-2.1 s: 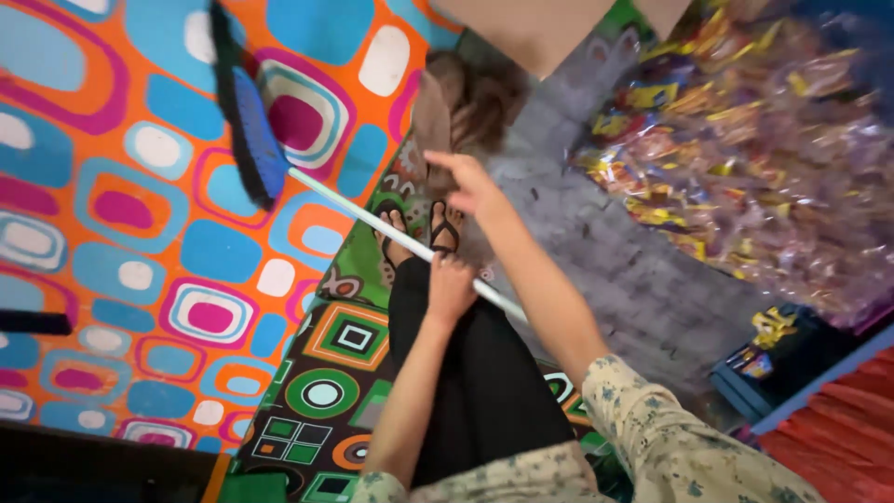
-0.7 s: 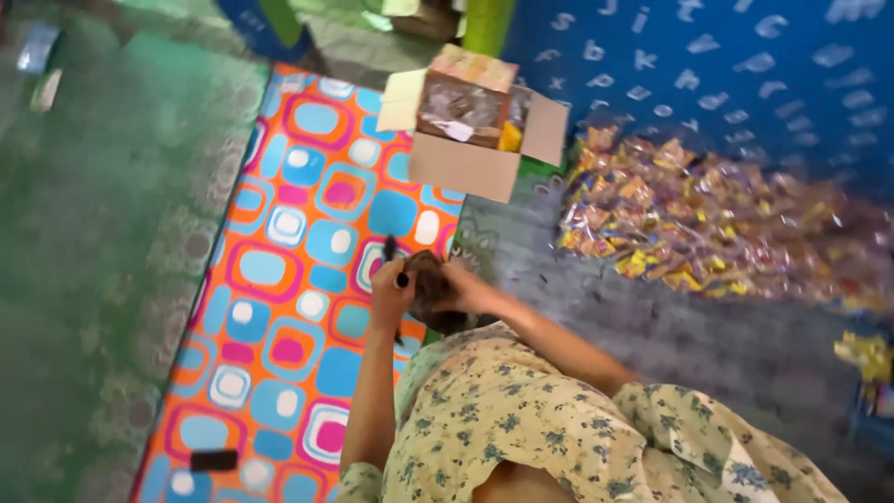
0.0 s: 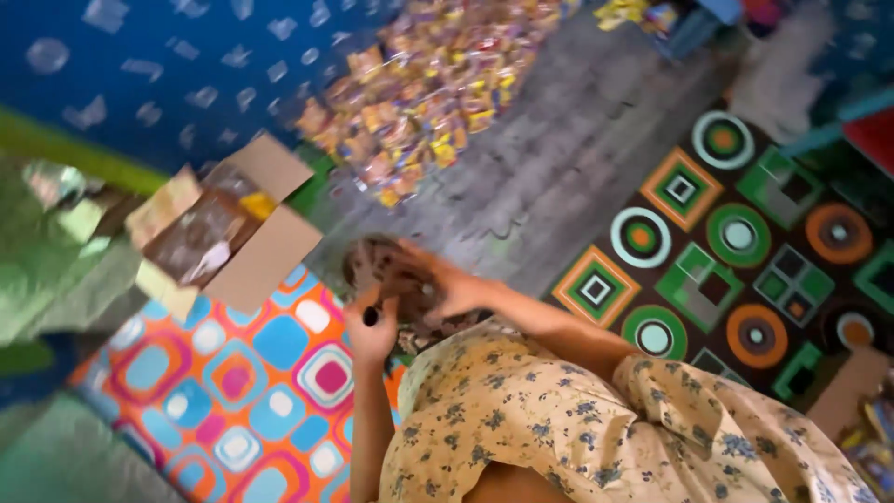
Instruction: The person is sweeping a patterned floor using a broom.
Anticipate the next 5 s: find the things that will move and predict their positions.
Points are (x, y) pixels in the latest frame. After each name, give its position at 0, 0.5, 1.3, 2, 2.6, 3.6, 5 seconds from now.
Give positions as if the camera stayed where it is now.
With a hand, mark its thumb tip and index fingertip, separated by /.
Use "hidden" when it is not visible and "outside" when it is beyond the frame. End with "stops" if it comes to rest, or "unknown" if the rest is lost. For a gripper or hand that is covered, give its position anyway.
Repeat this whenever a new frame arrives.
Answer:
blue broom with white handle: (372, 319) (594, 194) outside outside outside outside (793, 123)
brown cloth: (401, 284) (651, 191) outside outside outside outside hidden
left hand: (390, 293)/(387, 299) (627, 188)/(618, 134) outside outside outside outside outside
right hand: (419, 316)/(399, 253) (649, 194)/(642, 189) (818, 207)/(827, 203) outside outside outside (865, 126)/(864, 138)

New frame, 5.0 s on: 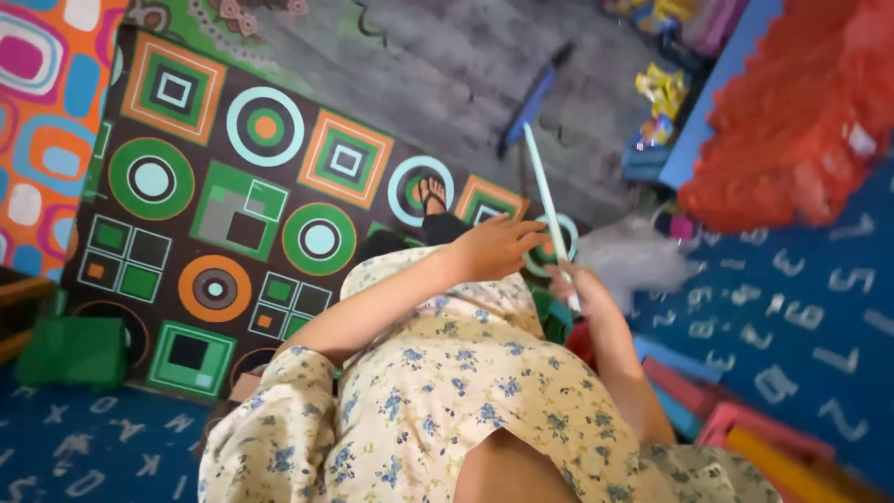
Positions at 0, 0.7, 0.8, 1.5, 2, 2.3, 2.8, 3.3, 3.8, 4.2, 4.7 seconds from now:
blue broom with white handle: (545, 193) (351, 73) (263, 21) outside outside outside outside outside outside outside outside
left hand: (520, 261)/(547, 236) (334, 107)/(320, 69) (285, 81)/(268, 39) outside outside outside outside outside outside outside outside
right hand: (559, 261)/(547, 268) (387, 128)/(393, 128) (307, 79)/(312, 80) (399, 22)/(407, 30) outside outside outside outside outside outside outside

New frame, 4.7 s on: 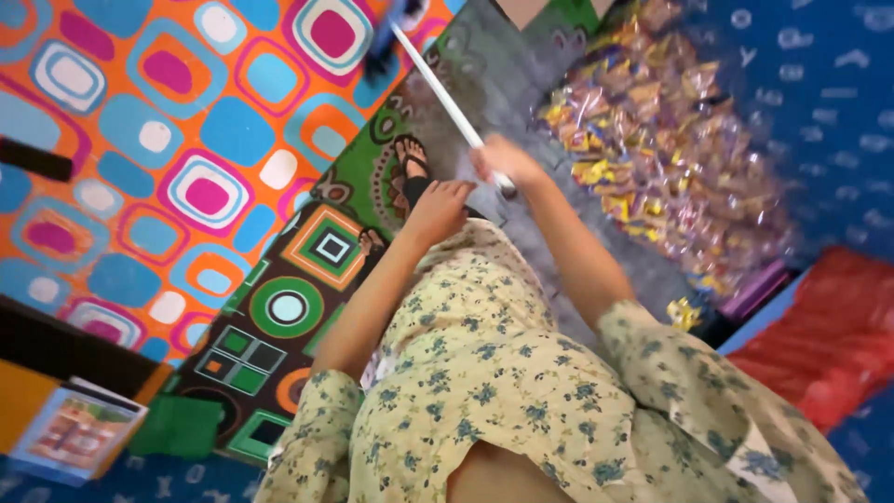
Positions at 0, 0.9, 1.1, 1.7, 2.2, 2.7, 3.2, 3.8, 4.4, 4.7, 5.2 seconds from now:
blue broom with white handle: (444, 98) (230, 294) (202, 297) outside (237, 221) (311, 64) (288, 60) (296, 193) (270, 149) (312, 310) (221, 330)
left hand: (463, 213)/(474, 187) (321, 260)/(260, 273) (301, 288)/(250, 313) (371, 72)/(315, 24) (357, 177)/(303, 195) (354, 150)/(309, 182) (363, 124)/(305, 140) (357, 205)/(328, 245) (331, 171)/(272, 176) (347, 228)/(335, 242) (285, 307)/(266, 345)
right hand: (474, 160)/(482, 170) (305, 272)/(333, 266) (249, 278)/(254, 279) outside (303, 172)/(313, 176) outside (390, 8)/(396, 10) (335, 137)/(344, 127) (339, 89)/(331, 88) (312, 248)/(315, 238) (241, 285)/(242, 281)

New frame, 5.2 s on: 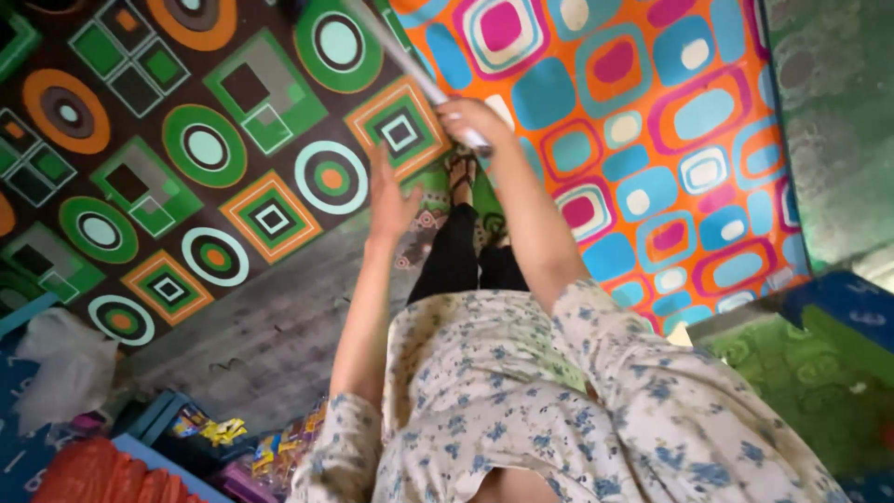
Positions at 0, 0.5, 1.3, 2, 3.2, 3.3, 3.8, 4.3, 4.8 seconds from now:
blue broom with white handle: (391, 50) (645, 275) outside (606, 127) (546, 89) (538, 130) outside (652, 177) outside
left hand: (421, 185)/(380, 141) (598, 241)/(637, 208) (519, 113)/(498, 61) (547, 117)/(564, 50) (533, 110)/(572, 39) (528, 145)/(579, 103) (505, 63)/(521, 29) (556, 108)/(582, 63) (593, 23)/outside
right hand: (439, 107)/(443, 109) (636, 346)/(634, 341) outside (620, 218)/(622, 245) (549, 176)/(540, 174) (538, 211)/(532, 218) (517, 50)/(509, 61) (623, 214)/(619, 220) outside

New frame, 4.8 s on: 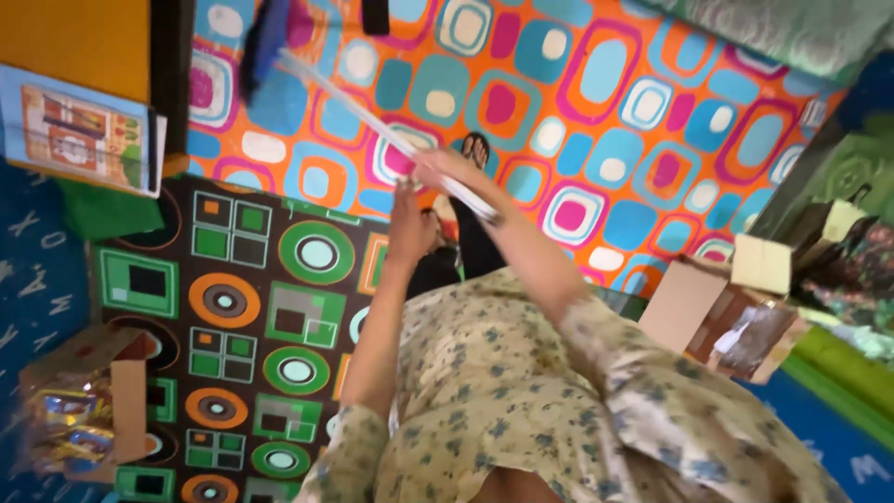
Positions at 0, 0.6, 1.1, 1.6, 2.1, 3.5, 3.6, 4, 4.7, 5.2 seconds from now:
blue broom with white handle: (374, 123) (609, 156) outside (613, 85) (581, 132) (646, 217) (601, 198) (575, 125) (779, 167) (695, 215)
left hand: (431, 214)/(411, 173) (528, 118)/(524, 57) (515, 75)/(537, 15) (513, 5)/outside (541, 94)/(579, 68) (678, 94)/(710, 97) (682, 97)/(710, 107) (690, 66)/(703, 99) (745, 63)/(762, 87) (728, 158)/(744, 181)
right hand: (413, 156)/(415, 170) (627, 200)/(631, 213) (544, 66)/(531, 78) (606, 126)/(606, 138) (577, 195)/(572, 181) (588, 249)/(569, 260) (535, 207)/(511, 221) (559, 108)/(553, 99) (753, 150)/(749, 150) (675, 201)/(669, 203)

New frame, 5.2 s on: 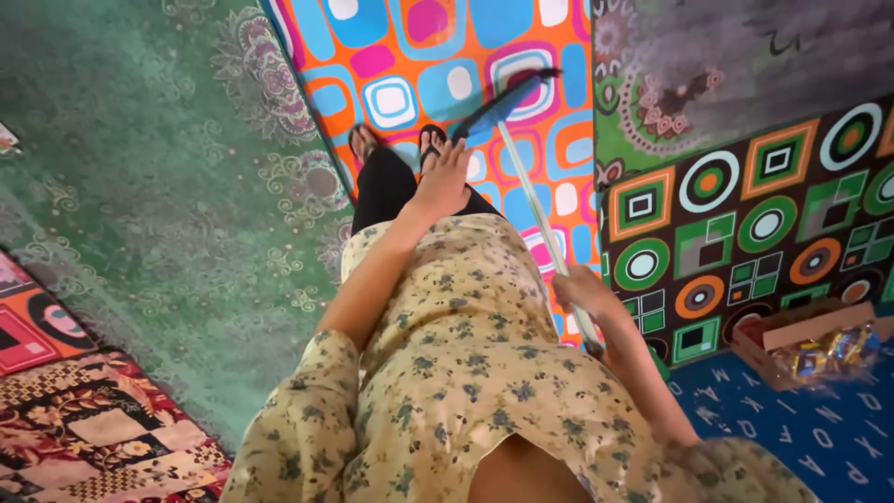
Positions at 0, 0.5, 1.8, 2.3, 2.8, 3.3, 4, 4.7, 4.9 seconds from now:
blue broom with white handle: (538, 212) (395, 1) outside outside outside outside outside outside outside
left hand: (465, 188)/(468, 146) (398, 127)/(390, 79) outside outside outside outside outside outside outside
right hand: (551, 276)/(557, 289) (408, 78)/(414, 92) outside outside outside outside outside outside outside

